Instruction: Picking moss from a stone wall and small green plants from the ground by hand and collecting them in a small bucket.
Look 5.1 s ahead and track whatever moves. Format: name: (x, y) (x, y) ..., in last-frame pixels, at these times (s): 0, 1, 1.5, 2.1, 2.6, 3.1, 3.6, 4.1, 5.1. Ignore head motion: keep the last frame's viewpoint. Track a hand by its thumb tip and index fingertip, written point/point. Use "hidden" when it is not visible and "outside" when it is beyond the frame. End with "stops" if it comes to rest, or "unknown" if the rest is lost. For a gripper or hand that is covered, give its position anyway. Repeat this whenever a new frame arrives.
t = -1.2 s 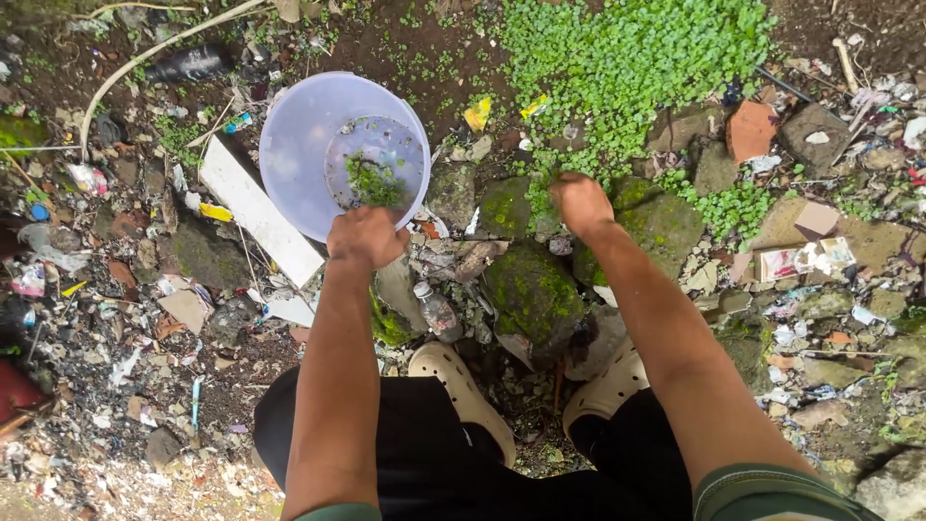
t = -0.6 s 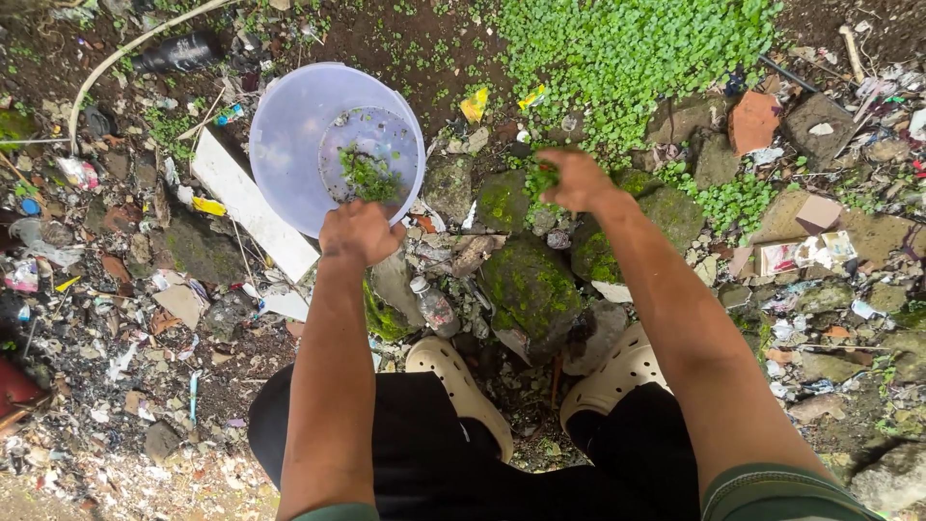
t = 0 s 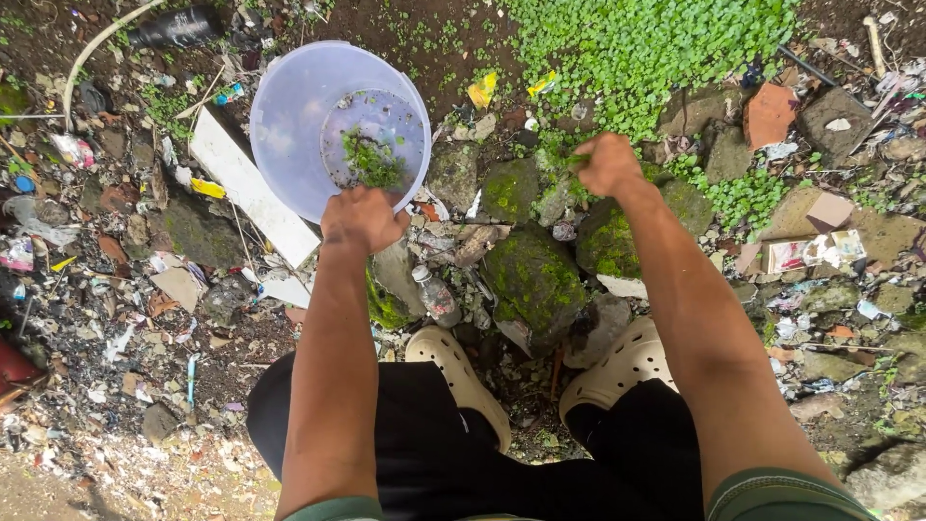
handful of small green plants: (574, 164) (583, 165) (602, 123) (585, 144) (540, 146) (571, 129) (570, 171) stops
left hand: (398, 218)/(397, 214) (399, 223)/(391, 220) (402, 221)/(386, 221) (399, 221)/(396, 217) (396, 221)/(397, 216) (403, 216)/(372, 239) (398, 223)/(400, 212) stops
right hand: (579, 177)/(571, 163) (596, 182)/(587, 176) (601, 137)/(594, 126) (587, 151)/(586, 135) (549, 155)/(544, 143) (588, 147)/(576, 134) (583, 184)/(576, 169) (590, 194)/(588, 194) (577, 197)/(577, 180)

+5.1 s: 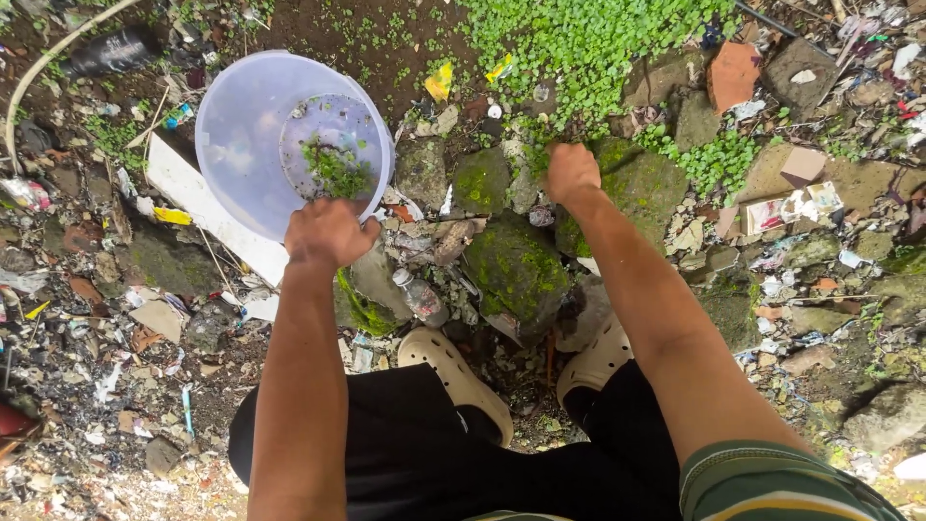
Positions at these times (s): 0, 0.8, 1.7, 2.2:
translucent plastic bucket: (294, 146) (294, 146) (284, 146) (275, 148)
handful of small green plants: (540, 158) (532, 157) (316, 137) hidden
left hand: (365, 227)/(364, 218) (366, 227)/(354, 226) (366, 220)/(353, 226) (366, 226)/(334, 247)
right hand: (551, 178)/(549, 160) (536, 175)/(548, 168) (326, 157)/(302, 130) (326, 164)/(307, 140)

